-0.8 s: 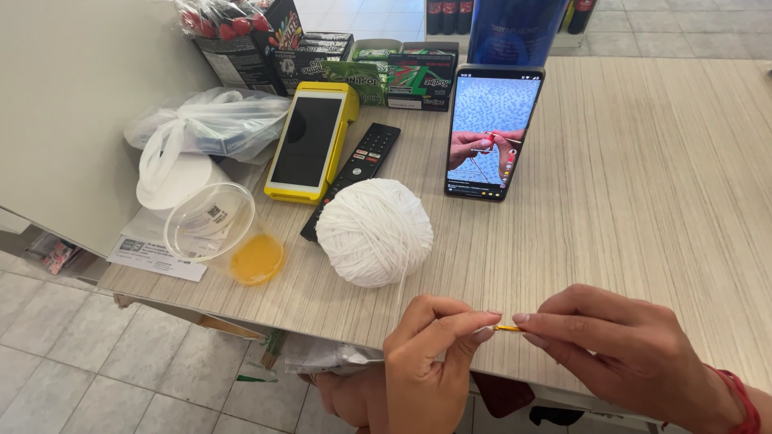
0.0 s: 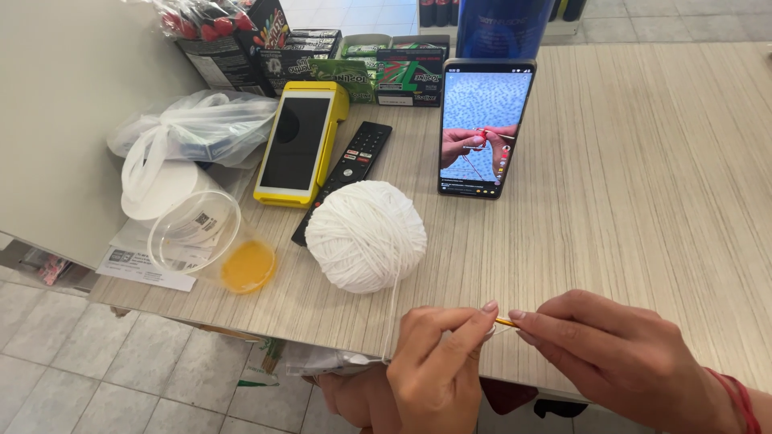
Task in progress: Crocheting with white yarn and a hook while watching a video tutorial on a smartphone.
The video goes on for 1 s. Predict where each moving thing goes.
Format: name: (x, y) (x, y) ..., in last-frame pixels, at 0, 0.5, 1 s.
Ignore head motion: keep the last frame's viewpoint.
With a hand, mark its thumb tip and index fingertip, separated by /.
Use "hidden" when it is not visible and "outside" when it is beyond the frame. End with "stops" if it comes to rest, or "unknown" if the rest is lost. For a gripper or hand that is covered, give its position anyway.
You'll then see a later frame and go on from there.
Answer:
gold crochet hook: (508, 322) (517, 330) (518, 335)
white yarn end with crochet stitches: (493, 323) (509, 319) (511, 328)
left hand: (489, 316)/(495, 310) (508, 329)/(518, 328) (523, 343)/(482, 345)
right hand: (532, 331)/(519, 318) (537, 337)/(530, 322) (536, 351)/(530, 329)

